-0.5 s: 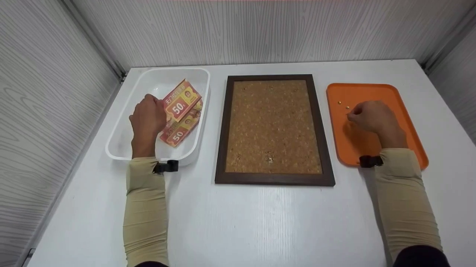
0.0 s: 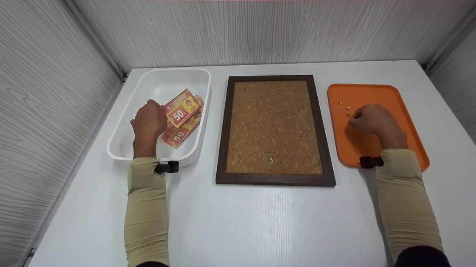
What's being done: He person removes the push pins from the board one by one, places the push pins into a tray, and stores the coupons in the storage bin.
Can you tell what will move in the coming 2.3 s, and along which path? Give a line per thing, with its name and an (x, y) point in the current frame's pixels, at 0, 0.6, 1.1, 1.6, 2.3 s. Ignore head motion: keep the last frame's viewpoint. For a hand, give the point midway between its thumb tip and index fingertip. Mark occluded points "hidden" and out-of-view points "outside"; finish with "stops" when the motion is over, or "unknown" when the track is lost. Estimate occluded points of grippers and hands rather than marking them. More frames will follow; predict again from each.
red and yellow 50 coupon: (181, 111) (182, 119) (183, 121) (183, 123) (184, 126)
left hand: (157, 105) (159, 111) (162, 124) (161, 124) (176, 106)

